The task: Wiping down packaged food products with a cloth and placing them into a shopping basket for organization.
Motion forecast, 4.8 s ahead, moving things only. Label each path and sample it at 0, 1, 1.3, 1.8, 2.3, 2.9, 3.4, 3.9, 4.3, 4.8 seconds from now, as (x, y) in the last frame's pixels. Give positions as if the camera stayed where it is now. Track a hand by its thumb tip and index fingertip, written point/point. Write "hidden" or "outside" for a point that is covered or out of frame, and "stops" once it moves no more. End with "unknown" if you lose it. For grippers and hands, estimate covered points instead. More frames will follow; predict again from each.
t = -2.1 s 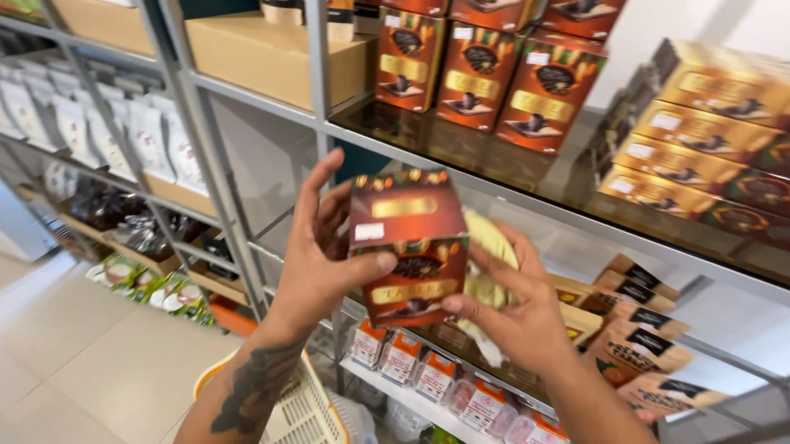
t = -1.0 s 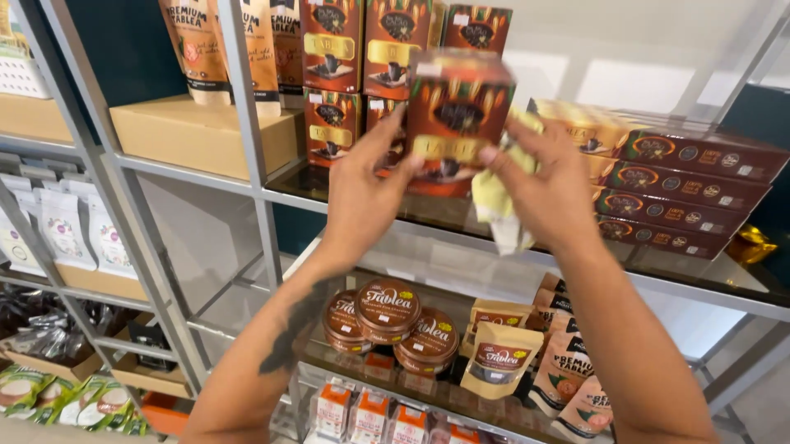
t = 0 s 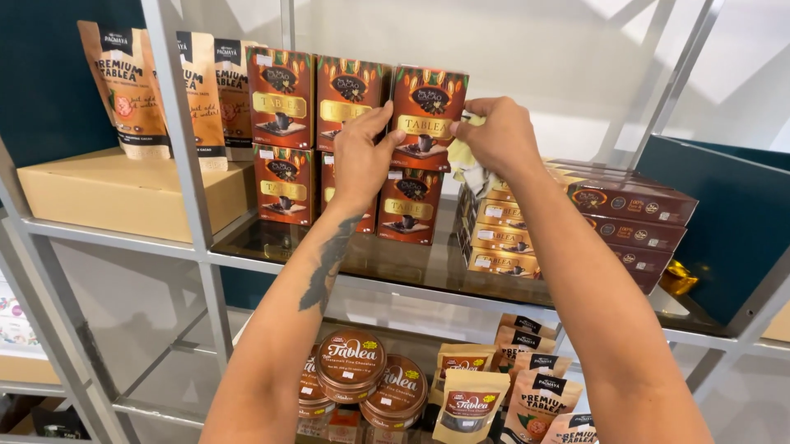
red-brown Tablea cacao box: (426, 120) (423, 120) (422, 119) (428, 118) (429, 115) (422, 141) (422, 141) (422, 141) hidden hidden
pale yellow patterned cloth: (468, 158) (459, 166) (457, 172) (460, 178) (461, 178) (465, 165) (356, 282) (199, 302) outside outside
left hand: (404, 132)/(390, 99) (407, 167)/(400, 125) (405, 168)/(398, 125) (425, 228)/(421, 151) (427, 228)/(420, 151) (408, 239)/(378, 167) (328, 279)/(317, 246) (141, 368)/(138, 337) outside outside
right hand: (452, 128)/(471, 108) (445, 146)/(461, 120) (445, 146)/(459, 120) (441, 157)/(462, 123) (441, 157)/(466, 124) (454, 149)/(471, 97) (332, 266)/(325, 236) (196, 305)/(168, 278) outside outside

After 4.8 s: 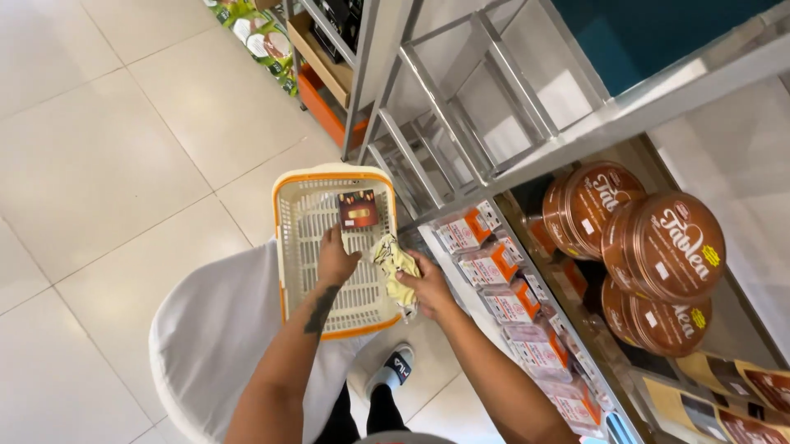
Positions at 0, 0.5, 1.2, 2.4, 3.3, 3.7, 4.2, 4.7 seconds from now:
red-brown Tablea cacao box: (358, 210) (360, 198) (424, 235) (643, 330) (755, 389) (684, 371) (778, 373) outside
pale yellow patterned cloth: (396, 271) (414, 257) (396, 230) (615, 261) (653, 356) (630, 406) (714, 369) outside
left hand: (361, 250)/(337, 221) (358, 233)/(347, 188) (399, 258)/(381, 210) (599, 304)/(619, 171) (674, 357)/(585, 221) (618, 324)/(606, 264) (711, 375)/(637, 236) outside
right hand: (398, 273)/(403, 252) (434, 255)/(420, 240) (386, 260)/(392, 230) (628, 274)/(620, 238) (681, 334)/(671, 297) (670, 328)/(620, 297) (725, 356)/(733, 316) outside

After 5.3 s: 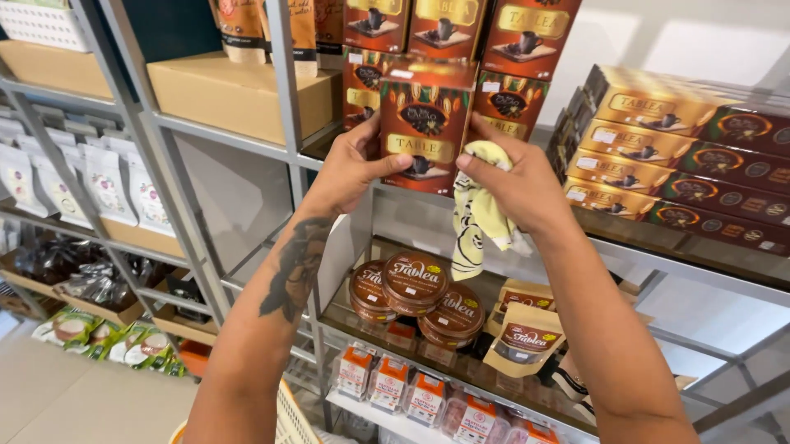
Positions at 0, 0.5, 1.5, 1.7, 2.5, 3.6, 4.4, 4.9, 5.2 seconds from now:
red-brown Tablea cacao box: (423, 127) (420, 126) (418, 124) (418, 125) (411, 128) (468, 53) outside outside outside
pale yellow patterned cloth: (481, 207) (471, 211) (462, 211) (461, 208) (418, 250) (506, 169) outside outside outside
left hand: (407, 159)/(403, 110) (401, 153)/(390, 115) (404, 150)/(388, 117) (404, 152)/(382, 117) (377, 239)/(364, 203) (427, 112)/(396, 56) outside outside outside
right hand: (458, 161)/(473, 116) (442, 168)/(460, 121) (440, 164)/(460, 120) (440, 161)/(460, 121) (434, 256)/(405, 223) (512, 133)/(498, 101) outside outside outside

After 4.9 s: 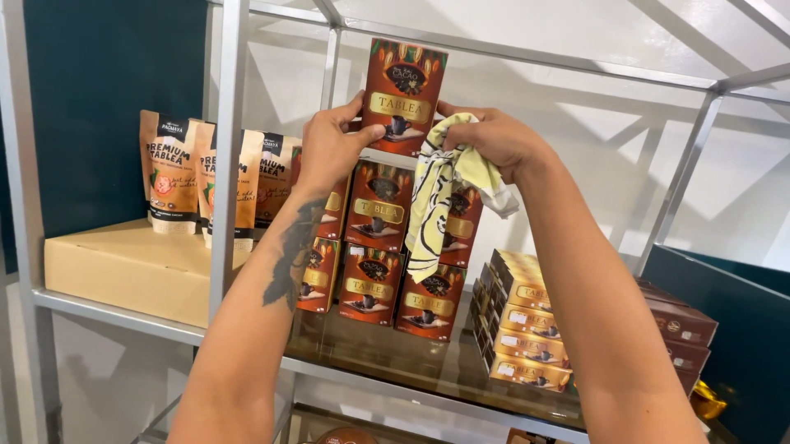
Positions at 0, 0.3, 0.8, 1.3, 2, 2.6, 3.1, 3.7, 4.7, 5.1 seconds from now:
red-brown Tablea cacao box: (402, 97) (391, 103) (387, 112) (379, 133) (379, 133) hidden hidden hidden hidden hidden
pale yellow patterned cloth: (447, 183) (437, 182) (438, 189) (441, 192) (361, 352) (316, 350) (498, 419) outside (425, 387) (352, 370)
left hand: (381, 131)/(364, 90) (374, 132)/(358, 98) (368, 141)/(349, 109) (362, 144)/(352, 120) (330, 391)/(332, 348) (264, 392)/(254, 352) outside/(420, 437) outside/(534, 436) (361, 397)/(375, 362) (290, 391)/(298, 352)
right hand: (447, 144)/(437, 110) (434, 145)/(428, 141) (434, 151)/(423, 140) (438, 154)/(429, 131) (351, 364)/(366, 326) (298, 363)/(311, 335) outside/(479, 410) outside/(570, 435) (399, 410)/(388, 373) (327, 393)/(311, 359)

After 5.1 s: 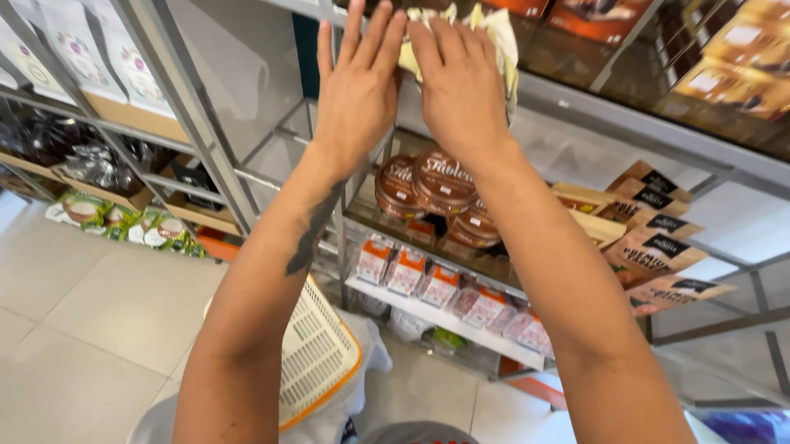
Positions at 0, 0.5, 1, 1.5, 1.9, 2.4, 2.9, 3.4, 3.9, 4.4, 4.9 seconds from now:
pale yellow patterned cloth: (467, 44) (481, 94) (501, 132) (415, 311) (397, 356) (358, 407) (393, 426) (429, 398) (437, 339) (442, 326) (453, 364)
green CocoRush pouch: (447, 339) (447, 339) (447, 339) (447, 339) (447, 339) (447, 339) (447, 339) (447, 339) (447, 339) (443, 318) (450, 358)
left hand: (392, 72)/(401, 19) (425, 109)/(418, 65) (470, 153)/(485, 117) (393, 277)/(415, 278) (358, 351)/(382, 344) (338, 405)/(366, 399) (393, 411)/(401, 409) (427, 388)/(429, 385) (432, 342)/(426, 336) (429, 326)/(423, 316) (427, 364)/(417, 351)
right hand: (434, 74)/(418, 24) (464, 105)/(441, 78) (519, 164)/(496, 118) (418, 311)/(426, 275) (398, 375)/(401, 340) outside/(354, 412) (395, 433)/(391, 404) (434, 403)/(428, 377) (446, 347)/(442, 330) (451, 329)/(449, 310) (467, 370)/(460, 355)

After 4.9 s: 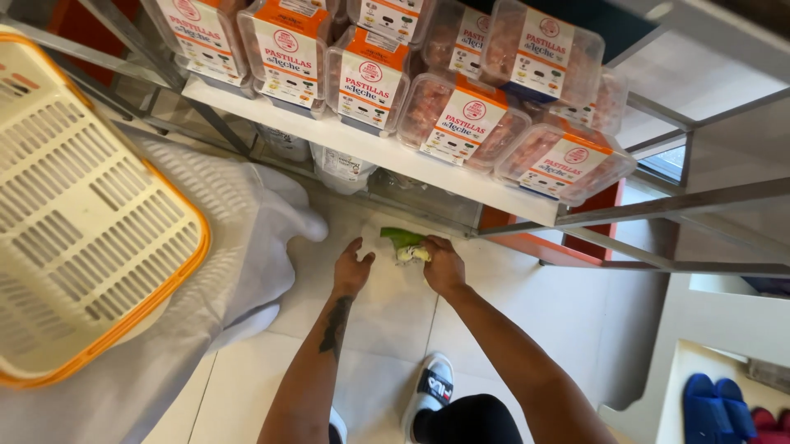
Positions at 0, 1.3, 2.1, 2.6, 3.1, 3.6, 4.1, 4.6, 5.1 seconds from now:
pale yellow patterned cloth: (411, 254) hidden hidden outside hidden hidden hidden hidden hidden

